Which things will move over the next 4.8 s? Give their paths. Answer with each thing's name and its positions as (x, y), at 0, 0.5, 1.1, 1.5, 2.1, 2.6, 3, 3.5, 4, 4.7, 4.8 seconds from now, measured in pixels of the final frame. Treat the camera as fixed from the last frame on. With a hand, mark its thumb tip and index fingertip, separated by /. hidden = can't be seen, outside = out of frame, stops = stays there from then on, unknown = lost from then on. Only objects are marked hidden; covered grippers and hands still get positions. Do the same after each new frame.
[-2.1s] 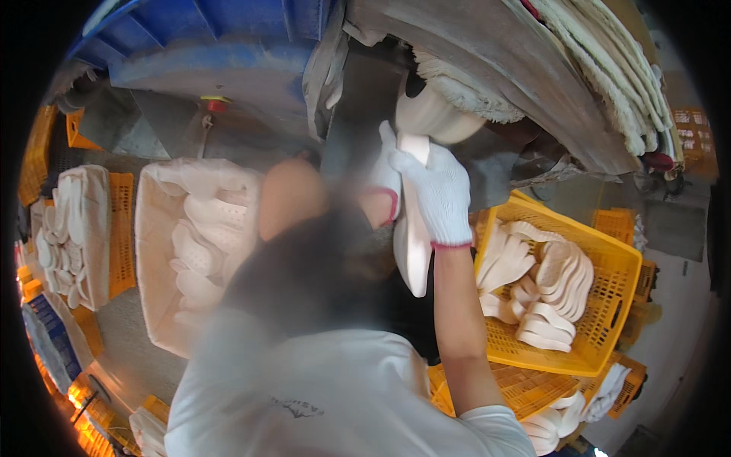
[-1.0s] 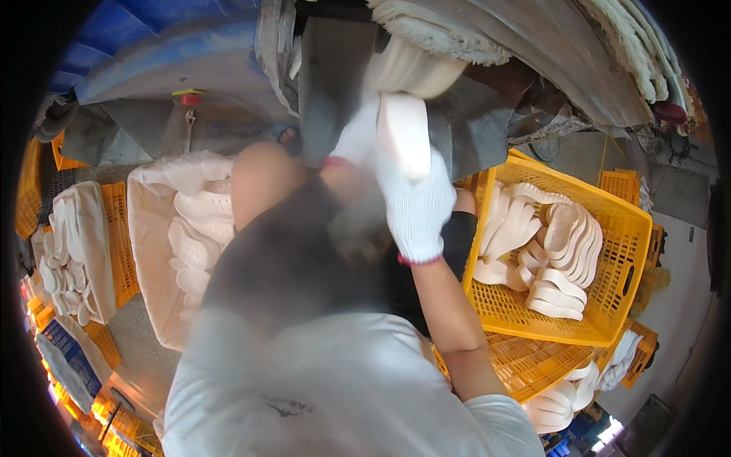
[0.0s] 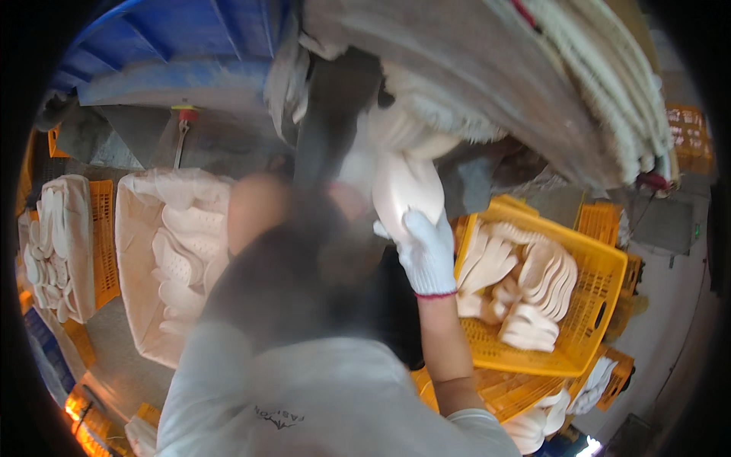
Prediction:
pale pink shoe sole: (405, 189) (394, 216) (328, 224) (142, 281) (173, 248) stops
pale pink shoe sole: (516, 233) (516, 233) (516, 233) (505, 236) (509, 287) (452, 179) (385, 191) (450, 164) (397, 177) (406, 156) (407, 176)
left hand: (371, 139)/(383, 116) (342, 152)/(379, 158) (321, 197)/(340, 198) (106, 206)/(110, 199) (445, 283)/(423, 252) (413, 152)/(413, 141) (395, 174)/(390, 151) (422, 150)/(421, 146) (339, 208)/(348, 210) (393, 147)/(417, 153) (380, 146)/(410, 155)
right hand: (411, 207)/(411, 179) (388, 289)/(401, 236) (343, 324)/(375, 262) (497, 240)/(498, 237) (548, 307)/(576, 299) (446, 222)/(499, 203) (436, 142)/(452, 143) (464, 188)/(490, 168) (426, 181)/(461, 149) (390, 167)/(397, 164) (393, 199)/(402, 192)

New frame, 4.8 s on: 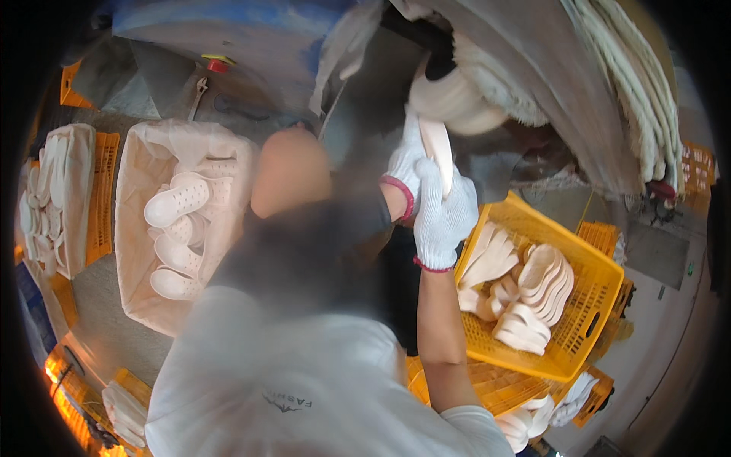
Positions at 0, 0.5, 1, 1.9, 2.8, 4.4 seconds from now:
pale pink shoe sole: (436, 154) (426, 184) (438, 175) (423, 147) (419, 185) (471, 240)
left hand: (411, 123)/(439, 137) (403, 131)/(452, 169) (428, 147)/(426, 143) (403, 100)/(412, 108) (402, 136)/(434, 165) (408, 154)/(426, 133)
right hand: (424, 172)/(432, 168) (403, 254)/(427, 230) (417, 208)/(430, 198) (405, 167)/(428, 146) (417, 239)/(423, 213) (352, 280)/(375, 235)

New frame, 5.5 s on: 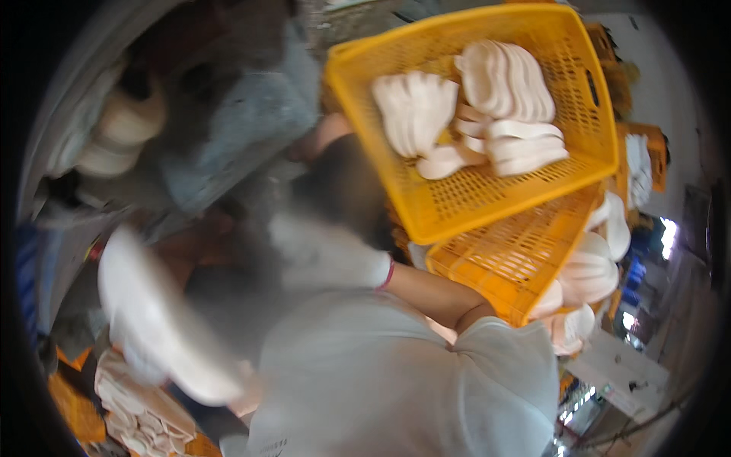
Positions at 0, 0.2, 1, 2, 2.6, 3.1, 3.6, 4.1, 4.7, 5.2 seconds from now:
pale pink shoe sole: (166, 320) (203, 374) hidden hidden hidden hidden hidden hidden (205, 361) (205, 361)
stack of pale pink shoe soles: (525, 147) (527, 146) (477, 129) (397, 157) (392, 118) stops
pale pink shoe sole: hidden hidden hidden (495, 204) (322, 144) (226, 78) (238, 109) (202, 126) (227, 151) (205, 146)
left hand: (121, 240)/(125, 215) (116, 315)/(114, 299) (444, 210)/(404, 120) (401, 208)/(416, 186) (223, 146)/(232, 119) (204, 101)/(198, 97) (215, 84)/(229, 86) (184, 169)/(189, 154) (176, 136)/(207, 119) (162, 146)/(204, 112)
right hand: (315, 238)/(320, 198) (460, 134)/(480, 130) (470, 171)/(490, 169) (514, 185)/(518, 160) (395, 186)/(425, 126) (216, 82)/(256, 37) (222, 125)/(256, 57) (225, 54)/(229, 49) (252, 190)/(242, 138) (216, 192)/(213, 178)

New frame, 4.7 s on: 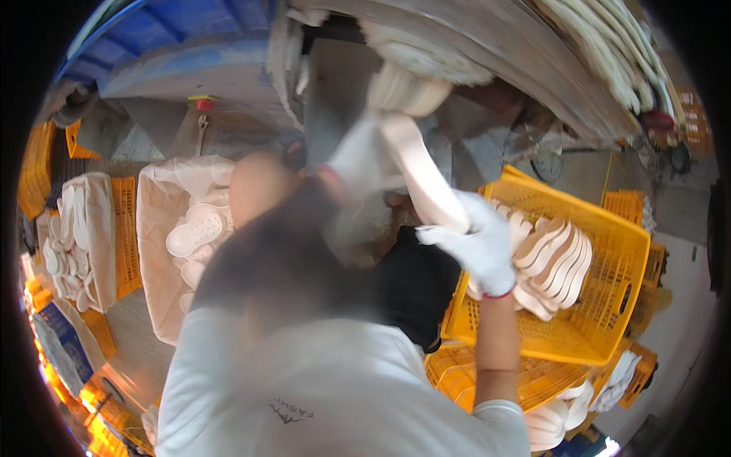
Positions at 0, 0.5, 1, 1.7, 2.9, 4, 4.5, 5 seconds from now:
pale pink shoe sole: (423, 174) (413, 154) (416, 169) (403, 200) (397, 153) (411, 181) (172, 225) (209, 219)
pale pink shoe sole: hidden hidden hidden hidden hidden hidden (491, 251) (439, 226)
left hand: (389, 121)/(416, 135) (367, 112)/(416, 128) (396, 119)/(435, 147) (414, 97)/(428, 103) (361, 110)/(402, 117) (354, 82)/(388, 83) (229, 156)/(212, 142) (426, 239)/(438, 201)
right hand: (431, 218)/(447, 181) (399, 192)/(404, 181) (400, 247)/(412, 220) (381, 126)/(406, 112) (383, 170)/(400, 143) (413, 228)/(422, 195) (486, 256)/(506, 245) (495, 242)/(515, 222)

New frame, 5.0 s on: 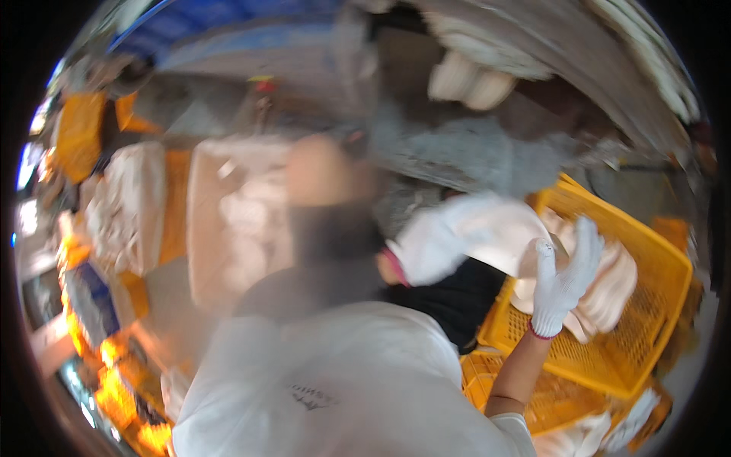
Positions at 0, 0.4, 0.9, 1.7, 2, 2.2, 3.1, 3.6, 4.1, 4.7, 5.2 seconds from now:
pale pink shoe sole: (497, 228) (520, 197) (459, 173) (463, 143) (485, 193) (488, 171) (467, 189) (468, 174) (457, 181) (471, 126) (470, 144)
left hand: (484, 239)/(500, 203) (505, 117)/(510, 122) (476, 151)/(465, 129) (399, 152)/(410, 149) (423, 165)/(436, 181) (462, 118)/(487, 128) (437, 125)/(488, 156) (442, 116)/(469, 134) (452, 95)/(476, 114) (441, 98)/(463, 104) (434, 106)/(447, 109)
right hand: (549, 253)/(569, 234) (494, 253)/(562, 232) (508, 112)/(523, 119) (529, 125)/(536, 120) (524, 186)/(553, 144) (475, 205)/(491, 180) (446, 273)/(467, 242) (449, 221)/(462, 207) (442, 144)/(469, 120) (448, 124)/(462, 118) (449, 182)/(459, 160)

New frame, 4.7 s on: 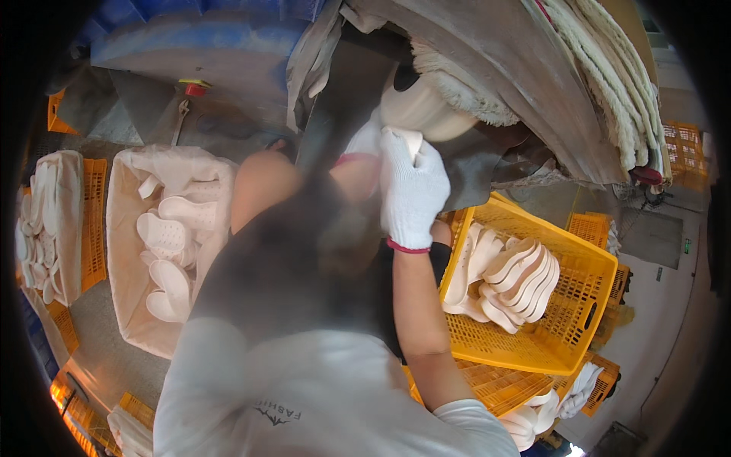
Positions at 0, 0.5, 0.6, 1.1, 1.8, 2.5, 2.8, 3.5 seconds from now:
pale pink shoe sole: (404, 143) (404, 162) (389, 181) (404, 138) (391, 210) (409, 204) (394, 200) (373, 214)
left hand: (373, 112)/(395, 119) (370, 122)/(379, 123) (375, 130)/(394, 143) (367, 115)/(395, 131) (370, 137)/(400, 149) (373, 101)/(405, 99) (370, 128)/(390, 119) (396, 140)/(379, 120)
right hand: (388, 144)/(400, 138) (385, 203)/(395, 180) (380, 232)/(387, 208) (378, 135)/(389, 138) (366, 286)/(396, 255) (401, 249)/(416, 213) (382, 263)/(413, 225) (357, 300)/(385, 247)

